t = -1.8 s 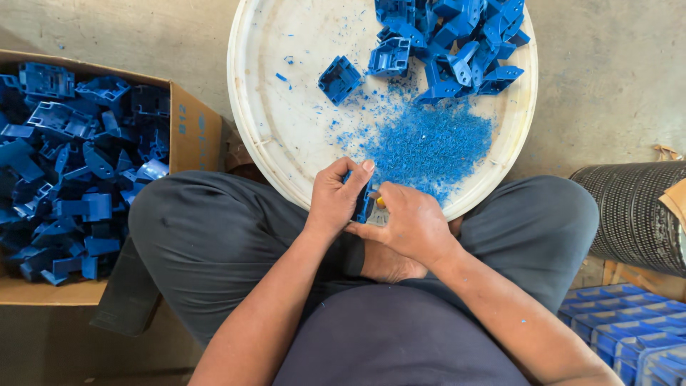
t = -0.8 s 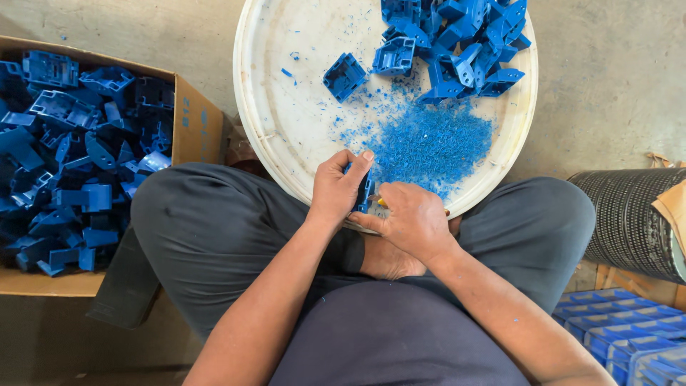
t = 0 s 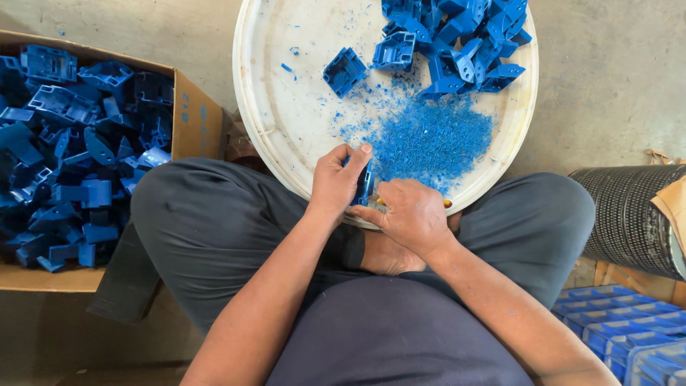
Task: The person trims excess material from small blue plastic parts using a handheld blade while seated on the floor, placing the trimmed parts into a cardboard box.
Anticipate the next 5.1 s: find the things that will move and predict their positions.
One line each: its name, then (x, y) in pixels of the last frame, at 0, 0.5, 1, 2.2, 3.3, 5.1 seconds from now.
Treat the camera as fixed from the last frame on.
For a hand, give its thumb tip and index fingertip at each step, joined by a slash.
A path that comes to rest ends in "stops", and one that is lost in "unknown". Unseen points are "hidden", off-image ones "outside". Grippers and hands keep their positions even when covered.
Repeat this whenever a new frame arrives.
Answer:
blue plastic housing part: (363, 183) (360, 171) (362, 172) (358, 179) (381, 178) (370, 168)
yellow utility knife: (382, 200) (385, 186) (386, 194) (383, 194) (412, 201) hidden
left hand: (367, 147)/(360, 171) (336, 139)/(349, 156) (341, 142)/(353, 160) (359, 149)/(353, 164) (373, 155)/(377, 151) (354, 151)/(350, 139)
right hand: (354, 214)/(389, 208) (359, 195)/(385, 197) (365, 192)/(383, 201) (356, 207)/(383, 197) (393, 211)/(402, 200) unknown

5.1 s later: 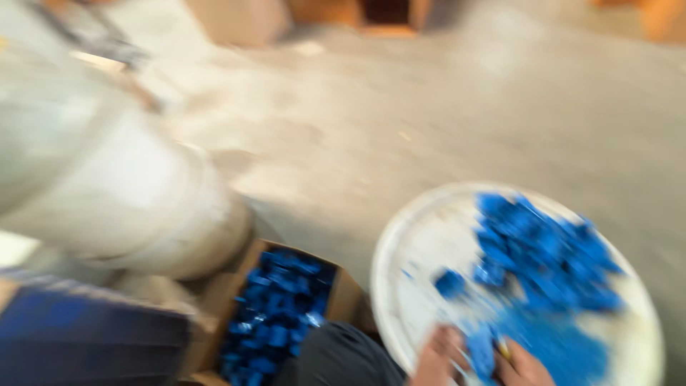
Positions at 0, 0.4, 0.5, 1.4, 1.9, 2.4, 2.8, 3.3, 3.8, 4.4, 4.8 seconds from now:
blue plastic housing part: (480, 350) (445, 318) (429, 302) (466, 344) (465, 346) (476, 335) (462, 347) (466, 344) (467, 343) (463, 340) (465, 346)
yellow utility knife: hidden (508, 351) (478, 367) (476, 379) (480, 381) (498, 362) (482, 372) (482, 372) (485, 365) (485, 375) (485, 374)
left hand: (463, 330)/(461, 320) (419, 290)/(426, 293) (417, 284)/(418, 283) (463, 318)/(457, 322) (460, 321)/(457, 322) (465, 323)/(469, 312) (458, 325)/(455, 329) (460, 322)/(455, 328) (459, 320)/(455, 327) (454, 318)/(450, 325) (457, 323)/(452, 329)

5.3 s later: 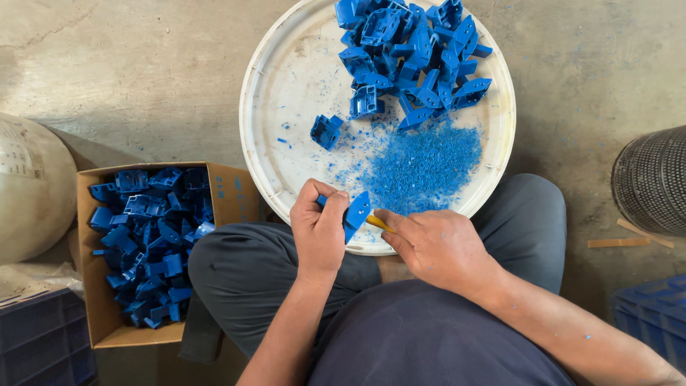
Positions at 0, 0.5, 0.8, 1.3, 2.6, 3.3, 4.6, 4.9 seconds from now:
blue plastic housing part: (355, 213) (354, 217) (348, 216) (362, 214) (359, 234) stops
yellow utility knife: (378, 222) (374, 238) (402, 228) (393, 203) (381, 240) (379, 232) (387, 234) (385, 232)
left hand: (341, 193)/(338, 203) (342, 195)/(337, 204) (337, 193)/(334, 204) (351, 214)/(355, 191) (381, 267)/(377, 225) (388, 245)/(368, 218) (388, 258)/(368, 215) (388, 257)/(369, 215)
right hand: (384, 237)/(379, 214) (387, 242)/(378, 256) (398, 241)/(393, 240) (379, 207)/(379, 216) (388, 250)/(389, 235) (396, 241)/(384, 220) (393, 241)/(389, 230) (391, 242)/(388, 228)

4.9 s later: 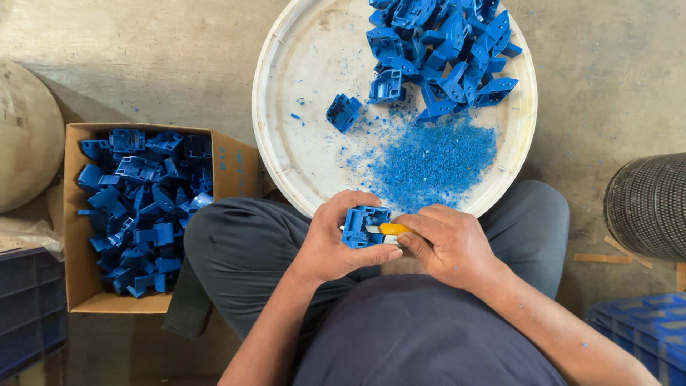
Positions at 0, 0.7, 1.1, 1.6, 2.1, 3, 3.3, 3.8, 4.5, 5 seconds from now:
left hand: (393, 253)/(378, 208) (394, 252)/(378, 207) (394, 251)/(379, 209) (391, 252)/(379, 210) (393, 239)/(374, 206) (382, 239)/(382, 211) stops

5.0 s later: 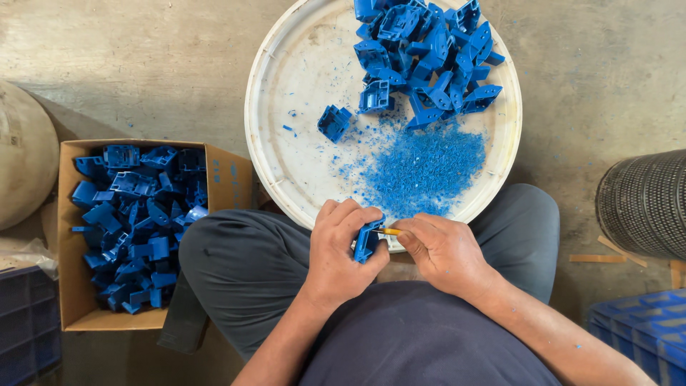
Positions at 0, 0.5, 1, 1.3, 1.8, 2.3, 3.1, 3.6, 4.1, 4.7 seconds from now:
left hand: (380, 243)/(378, 216) (380, 244)/(376, 219) (391, 246)/(374, 217) (397, 244)/(371, 215) (398, 244)/(373, 219) (396, 243)/(369, 210) (400, 239)/(369, 208) (397, 247)/(371, 211) stops
right hand: (399, 236)/(395, 227) (396, 238)/(392, 226) (397, 239)/(390, 212) (401, 230)/(395, 224) (401, 238)/(394, 236) (403, 231)/(396, 225) (406, 230)/(393, 217) stops

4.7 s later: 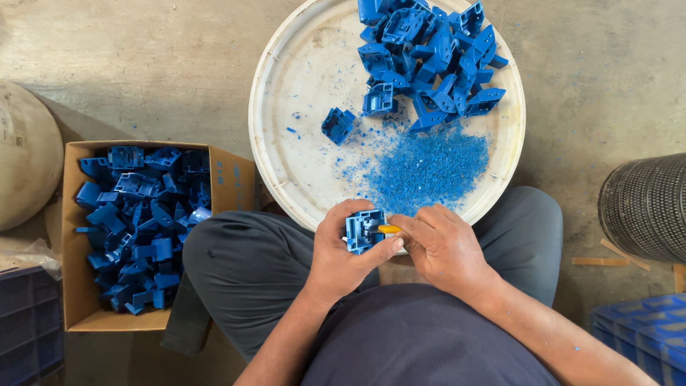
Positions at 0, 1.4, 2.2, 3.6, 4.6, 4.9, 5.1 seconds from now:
left hand: (397, 244)/(372, 211) (385, 256)/(383, 223) (389, 263)/(379, 218) (393, 265)/(386, 221) (402, 262)/(383, 218) stops
right hand: (402, 239)/(392, 219) (397, 240)/(393, 243) (409, 234)/(400, 224) (398, 253)/(398, 230) (403, 241)/(401, 233) stops

